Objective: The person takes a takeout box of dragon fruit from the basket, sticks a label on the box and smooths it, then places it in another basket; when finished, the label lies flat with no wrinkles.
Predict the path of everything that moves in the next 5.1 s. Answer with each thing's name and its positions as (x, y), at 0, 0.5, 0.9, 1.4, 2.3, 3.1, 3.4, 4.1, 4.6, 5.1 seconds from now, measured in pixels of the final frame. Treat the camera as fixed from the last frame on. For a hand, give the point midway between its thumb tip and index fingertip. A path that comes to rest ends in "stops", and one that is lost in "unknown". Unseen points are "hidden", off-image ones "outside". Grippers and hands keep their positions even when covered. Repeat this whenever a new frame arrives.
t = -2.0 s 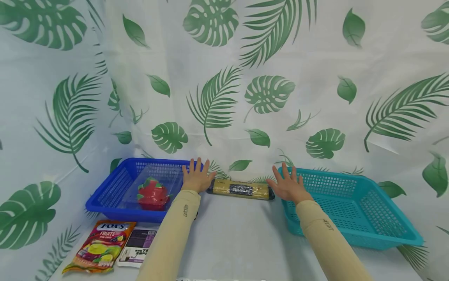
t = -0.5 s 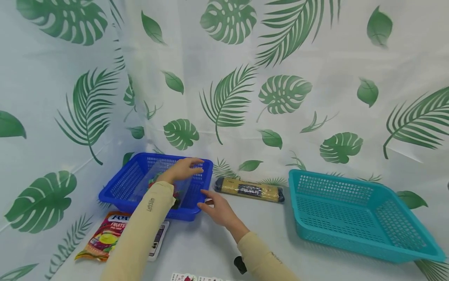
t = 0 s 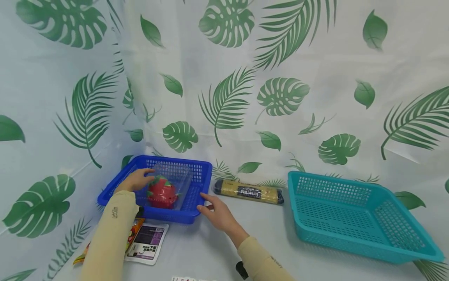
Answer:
clear takeout box of dragon fruit: (162, 190) (167, 191) (176, 191) (178, 191) (177, 191) (177, 191) (177, 190) (178, 174) (188, 164) (203, 168)
left hand: (164, 175) (165, 181) (174, 182) (174, 182) (174, 182) (175, 183) (175, 180) (174, 163) (180, 152) (198, 155)
right hand: (207, 199) (207, 199) (207, 200) (207, 200) (207, 201) (207, 200) (207, 200) (207, 200) (213, 197) (244, 165)

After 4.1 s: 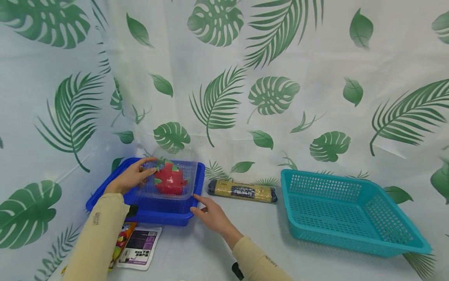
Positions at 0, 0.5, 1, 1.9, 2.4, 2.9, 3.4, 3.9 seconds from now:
clear takeout box of dragon fruit: (170, 176) (179, 166) (195, 170) (223, 185) (235, 195) (238, 201) (241, 212) (242, 221)
left hand: (166, 165) (172, 153) (190, 156) (216, 169) (229, 181) (234, 186) (237, 196) (239, 205)
right hand: (200, 201) (207, 198) (237, 165) (246, 173) (258, 181) (262, 186) (263, 196) (264, 204)

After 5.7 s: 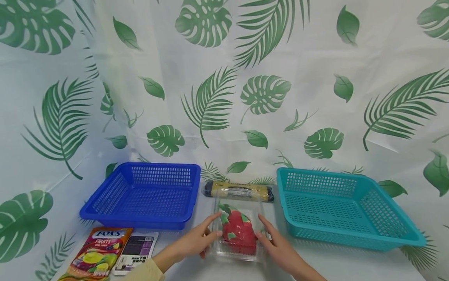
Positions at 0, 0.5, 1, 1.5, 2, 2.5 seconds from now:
right hand: (263, 221) (264, 220) (266, 220) (266, 220) (266, 219) (273, 225)

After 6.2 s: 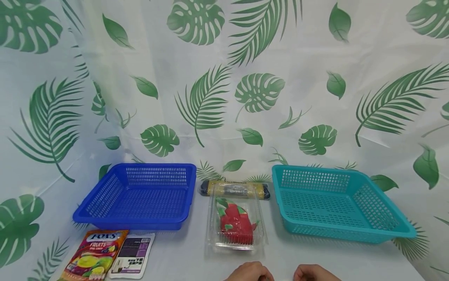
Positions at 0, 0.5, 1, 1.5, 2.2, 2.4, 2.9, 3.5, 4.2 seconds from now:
white and red fruit label: hidden hidden (291, 277) (289, 270) (283, 262) (278, 259) (263, 223) (252, 211) (241, 205)

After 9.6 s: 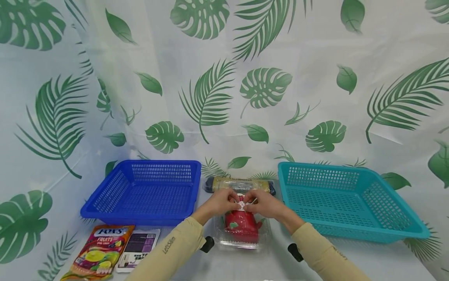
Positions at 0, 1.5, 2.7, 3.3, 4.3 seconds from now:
left hand: (247, 204) (247, 204) (246, 203) (247, 203) (235, 212)
right hand: (251, 205) (252, 204) (252, 203) (254, 202) (266, 214)

